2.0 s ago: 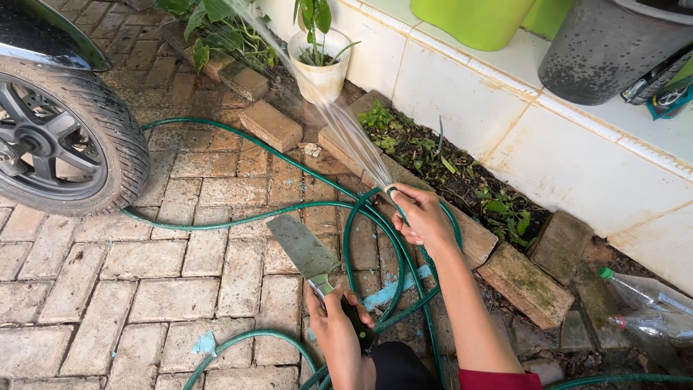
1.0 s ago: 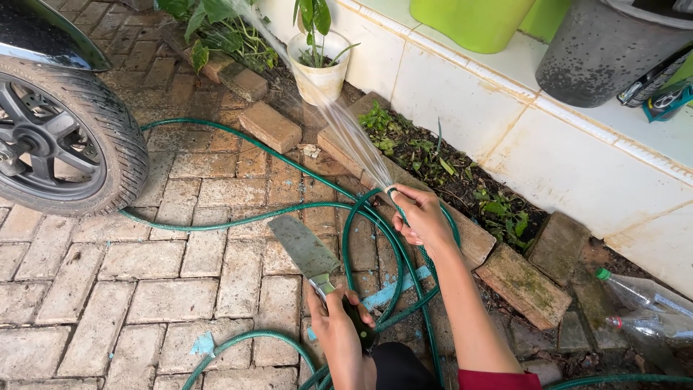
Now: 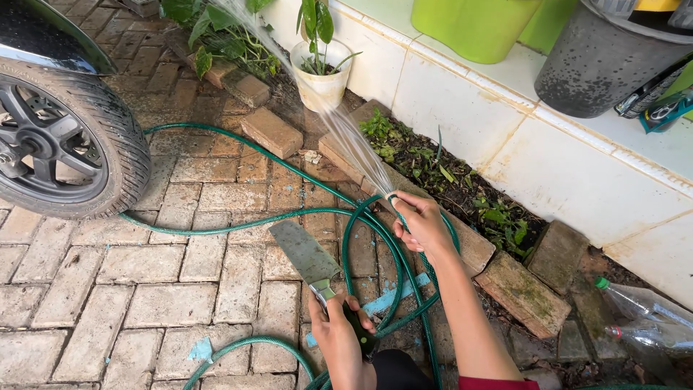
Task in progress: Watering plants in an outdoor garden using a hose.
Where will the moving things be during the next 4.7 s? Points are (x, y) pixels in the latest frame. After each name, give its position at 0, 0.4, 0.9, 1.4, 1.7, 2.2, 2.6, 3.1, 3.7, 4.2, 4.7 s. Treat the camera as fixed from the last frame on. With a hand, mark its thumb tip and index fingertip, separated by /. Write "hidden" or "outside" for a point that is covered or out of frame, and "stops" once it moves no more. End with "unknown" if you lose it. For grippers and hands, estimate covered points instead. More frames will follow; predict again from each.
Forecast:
green garden hose: (398, 213) (401, 212) (405, 220) (406, 222) (409, 222) (417, 223) (421, 222) (419, 226) (423, 223) (421, 217) (416, 208)
broad knife with black handle: (315, 273) (316, 273) (316, 273) (321, 272) (323, 270) (322, 269) (325, 266) (327, 266) (329, 265) (328, 265) (321, 263)
left hand: (337, 295)/(335, 286) (337, 294)/(335, 284) (338, 293)/(337, 286) (342, 293)/(342, 286) (344, 292)/(344, 285) (343, 290)/(342, 281) (347, 286)/(345, 278) (347, 284)/(346, 277) (349, 283)/(349, 274) (347, 285)/(349, 278) (341, 285)/(340, 273)
right hand: (395, 205)/(389, 192) (398, 203)/(392, 191) (402, 211)/(399, 201) (403, 215)/(400, 205) (404, 215)/(401, 206) (414, 216)/(410, 207) (419, 213)/(416, 206) (416, 217)/(412, 211) (421, 214)/(418, 207) (418, 208)/(414, 199) (412, 199)/(405, 189)

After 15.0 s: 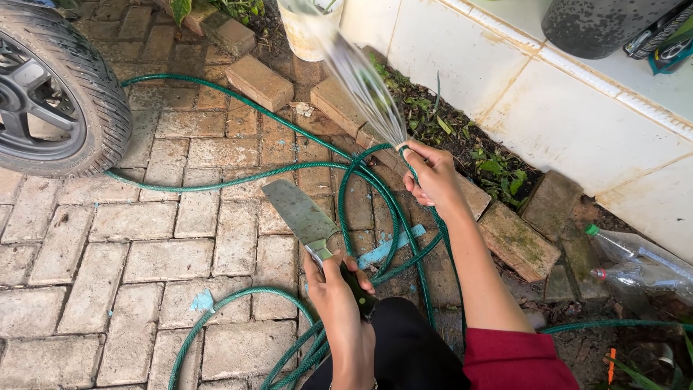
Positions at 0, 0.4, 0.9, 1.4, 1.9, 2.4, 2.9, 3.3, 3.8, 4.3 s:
green garden hose: (409, 165) (410, 166) (411, 168) (412, 171) (419, 186) (438, 193) (467, 205) (472, 207) (466, 253) (468, 257)
broad knife with black handle: (313, 235) (313, 235) (315, 237) (316, 237) (316, 235) (318, 239) (326, 237) (324, 238) stops
left hand: (333, 255)/(335, 244) (334, 256)/(335, 245) (336, 257)/(334, 244) (336, 257)/(335, 244) (338, 254)/(336, 244) (339, 259)/(336, 248) (345, 258)/(340, 247) (341, 260)/(337, 249) (337, 258)/(334, 244) (336, 262)/(334, 260)
right hand: (406, 155)/(398, 143) (407, 156)/(400, 143) (408, 159)/(400, 147) (409, 161)/(402, 148) (416, 177)/(411, 170) (433, 185)/(425, 177) (466, 191)/(459, 182) (467, 194)/(462, 187) (464, 249)/(462, 239) (462, 253)/(460, 244)

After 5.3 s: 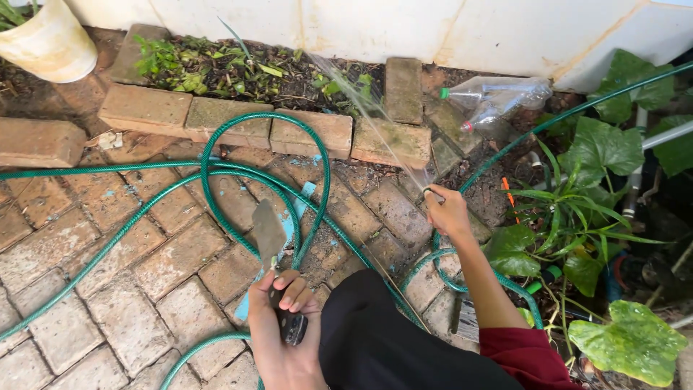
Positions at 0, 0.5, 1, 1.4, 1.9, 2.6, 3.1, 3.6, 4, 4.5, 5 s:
green garden hose: (433, 197) (444, 190) (421, 188) (440, 179) (411, 197) (398, 214) (437, 202) (496, 250) (446, 292) (423, 291) (466, 280)
broad knife with black handle: (273, 255) (265, 261) (261, 261) (251, 263) (250, 265) (246, 266) (266, 272) (287, 279) (304, 284) (287, 282) (264, 295)
left hand: (268, 274)/(273, 282) (258, 280)/(263, 288) (248, 281)/(255, 288) (241, 283)/(250, 287) (239, 285)/(246, 292) (232, 288)/(243, 279) unknown
right hand: (426, 193)/(422, 187) (437, 188)/(434, 181) (414, 184)/(409, 180) (432, 174)/(427, 166) (404, 194)/(398, 186) (389, 210)/(385, 201) (432, 196)/(434, 190) (489, 239)/(492, 234) (447, 276)/(443, 266) (421, 280)/(416, 269) (478, 257)/(475, 255)

